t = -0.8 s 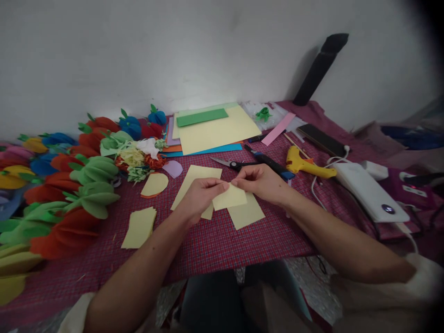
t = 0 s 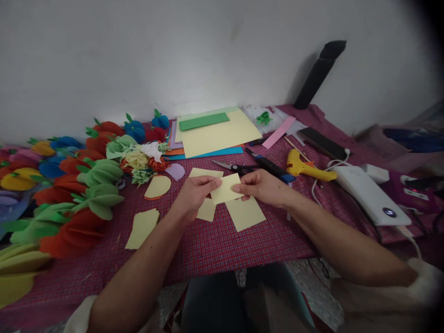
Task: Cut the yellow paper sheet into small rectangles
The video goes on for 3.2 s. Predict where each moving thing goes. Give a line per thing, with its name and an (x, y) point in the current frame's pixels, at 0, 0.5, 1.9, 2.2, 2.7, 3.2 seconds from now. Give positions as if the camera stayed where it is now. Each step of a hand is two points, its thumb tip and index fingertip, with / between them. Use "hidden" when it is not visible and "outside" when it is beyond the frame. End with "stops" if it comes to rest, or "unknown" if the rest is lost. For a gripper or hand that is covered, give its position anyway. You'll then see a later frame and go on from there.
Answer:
small yellow paper rectangle: (225, 189) (223, 192) (236, 202) (225, 199) (231, 209) (242, 204)
left hand: (223, 181)/(225, 184) (227, 182)/(231, 187) (230, 192)/(228, 200) (222, 189)/(221, 197) (234, 200)/(231, 208) (205, 207)/(206, 215)
right hand: (233, 191)/(239, 197) (231, 192)/(241, 202) (235, 190)/(236, 194) (248, 180)/(250, 186) (233, 196)/(235, 202) (240, 193)/(243, 196)

